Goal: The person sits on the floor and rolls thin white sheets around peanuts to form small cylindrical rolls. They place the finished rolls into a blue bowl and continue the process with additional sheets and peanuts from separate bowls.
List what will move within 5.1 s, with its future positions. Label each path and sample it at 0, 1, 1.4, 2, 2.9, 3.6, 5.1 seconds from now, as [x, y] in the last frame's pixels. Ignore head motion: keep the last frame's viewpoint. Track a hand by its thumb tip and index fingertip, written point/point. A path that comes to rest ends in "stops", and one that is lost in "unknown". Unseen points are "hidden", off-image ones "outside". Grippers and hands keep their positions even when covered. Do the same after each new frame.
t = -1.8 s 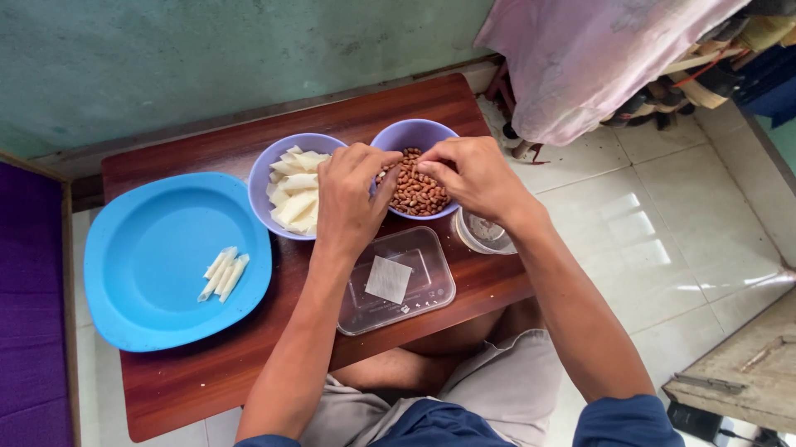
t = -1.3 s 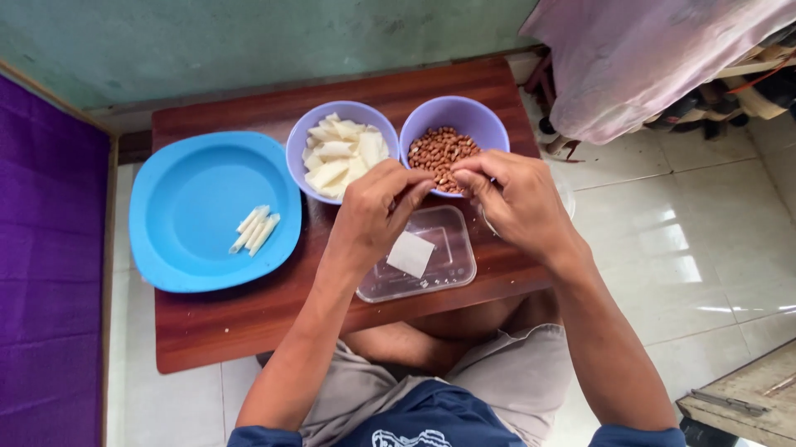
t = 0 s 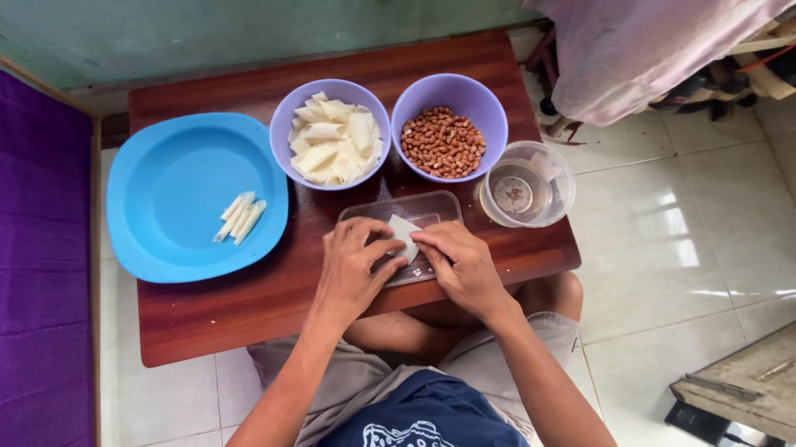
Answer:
thin white wrapper sheet: [403, 237] [396, 238] [396, 236] [397, 235] [390, 237] [327, 250] [390, 233]
left hand: [404, 259]/[402, 248] [395, 252]/[392, 250] [399, 259]/[396, 254] [398, 260]/[397, 256] [389, 255]/[388, 249] [319, 264]/[319, 248] [393, 260]/[393, 254]
right hand: [420, 241]/[410, 238] [405, 258]/[401, 255] [407, 253]/[403, 253] [405, 254]/[402, 255] [402, 260]/[402, 252] [345, 260]/[341, 249] [401, 252]/[400, 250]

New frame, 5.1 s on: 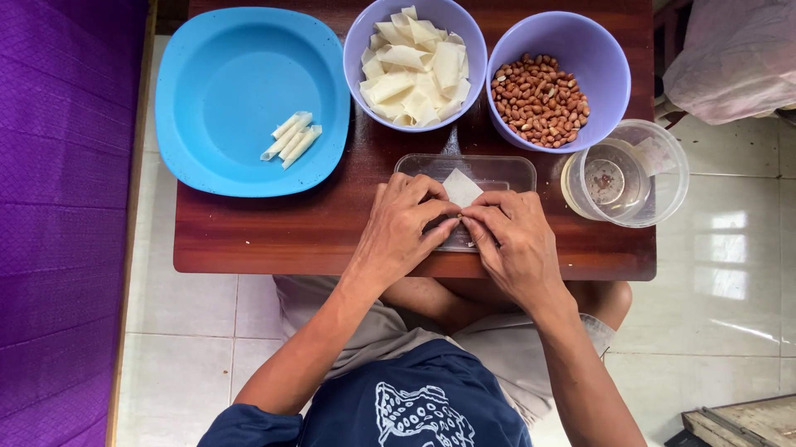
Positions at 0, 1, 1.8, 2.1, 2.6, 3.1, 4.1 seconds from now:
left hand: [453, 223]/[455, 216] [452, 221]/[457, 200] [454, 211]/[452, 210] [453, 211]/[452, 208] [452, 209]/[448, 208] [453, 205]/[448, 204] [451, 202]/[448, 201]
right hand: [465, 217]/[464, 214] [464, 214]/[460, 207] [462, 205]/[459, 203] [462, 204]/[460, 201] [460, 206]/[461, 204] [461, 202]/[461, 202] [459, 196]/[457, 197]

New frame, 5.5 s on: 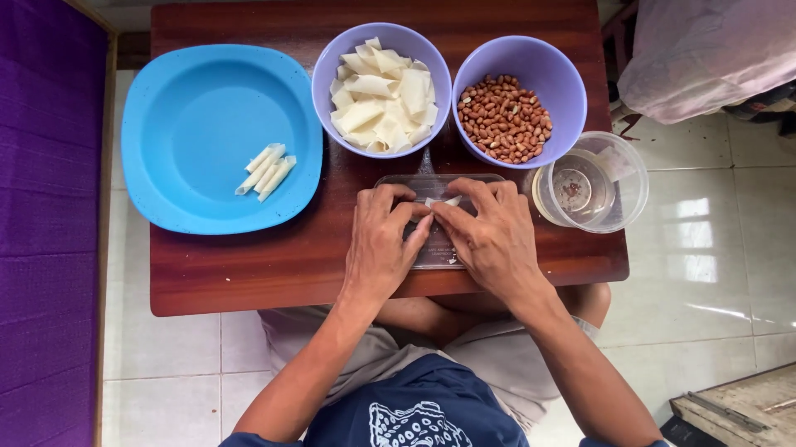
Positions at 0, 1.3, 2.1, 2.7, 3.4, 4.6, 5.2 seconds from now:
thin white wrapper sheet: [440, 202] [473, 231] [463, 216] [455, 217] [456, 219] [456, 234] [468, 230]
left hand: [430, 218]/[426, 217] [470, 240]/[473, 217] [471, 228]/[463, 219] [467, 229]/[462, 215] [469, 233]/[461, 224] [472, 252]/[467, 238] [451, 222]/[449, 212]
right hand: [440, 209]/[433, 205] [471, 220]/[467, 243] [473, 223]/[466, 216] [467, 226]/[458, 219] [471, 227]/[464, 220] [457, 248]/[451, 243] [473, 240]/[468, 240]

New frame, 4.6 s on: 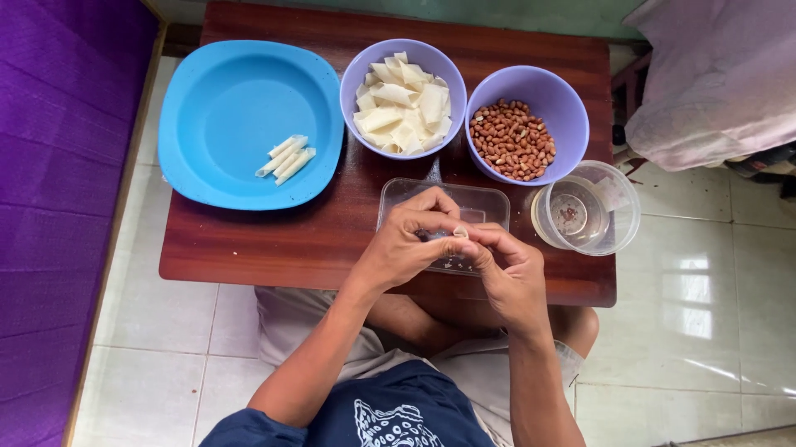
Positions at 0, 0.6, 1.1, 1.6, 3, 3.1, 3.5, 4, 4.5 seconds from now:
thin white wrapper sheet: [460, 233] [471, 231] [480, 216] [439, 208] [256, 137] [259, 140] [265, 142] [268, 144] [267, 150]
left hand: [473, 252]/[471, 239] [457, 221]/[457, 212] [460, 240]/[461, 231] [429, 236]/[429, 227] [228, 139]/[223, 127] [242, 144]/[239, 126] [248, 149]/[253, 141] [248, 148]/[255, 144] [241, 136]/[242, 129]
right hand: [459, 247]/[455, 243] [475, 241]/[471, 242] [484, 219]/[472, 214] [441, 217]/[433, 224] [274, 122]/[285, 127] [275, 122]/[288, 128] [277, 126]/[291, 132] [278, 129]/[284, 131] [267, 104]/[275, 111]

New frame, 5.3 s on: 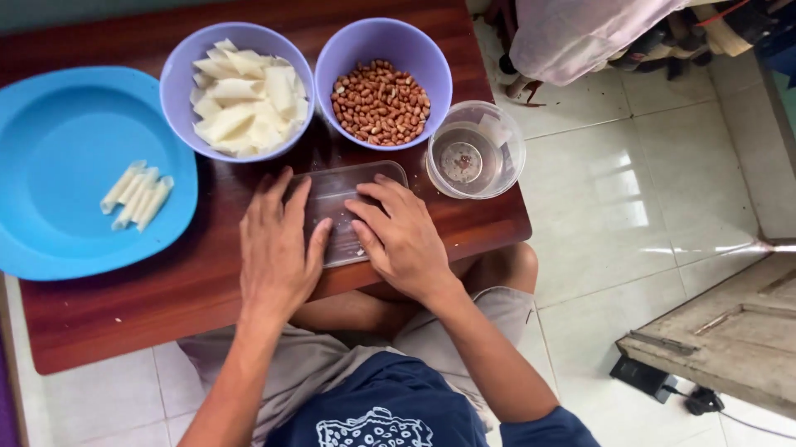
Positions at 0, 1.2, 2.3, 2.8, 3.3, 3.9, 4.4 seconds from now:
left hand: [329, 223]/[310, 182] [324, 219]/[320, 178] [344, 225]/[329, 186] [338, 229]/[318, 185] [339, 230]/[319, 185] [312, 215]/[310, 190] [301, 140]/[306, 111]
right hand: [355, 223]/[347, 203] [370, 215]/[364, 194] [374, 219]/[370, 204] [367, 231]/[366, 211] [367, 232]/[367, 210] [374, 226]/[369, 209] [331, 166]/[321, 148]

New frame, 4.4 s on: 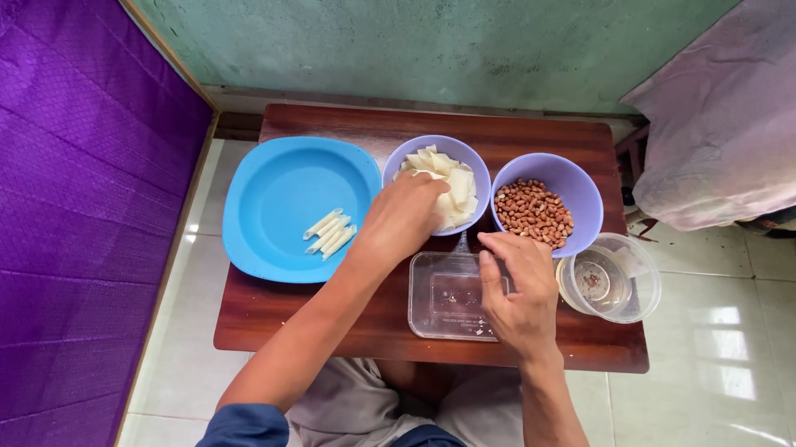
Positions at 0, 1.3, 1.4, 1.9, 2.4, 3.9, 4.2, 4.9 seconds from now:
thin white wrapper sheet: hidden [473, 165] [474, 166] [453, 175] [469, 247] [495, 298] [483, 296] [483, 304]
left hand: [434, 220]/[442, 198] [440, 215]/[447, 199] [447, 220]/[453, 195] [435, 182]/[437, 182] [483, 272]/[477, 238] [462, 278]/[475, 265] [485, 304]/[483, 288] [479, 300]/[477, 268]
right hand: [482, 251]/[477, 237] [472, 172]/[469, 149] [480, 169]/[472, 146] [483, 179]/[464, 166] [481, 249]/[480, 241] [533, 303]/[504, 300] [486, 303]/[501, 285] [499, 302]/[511, 282]

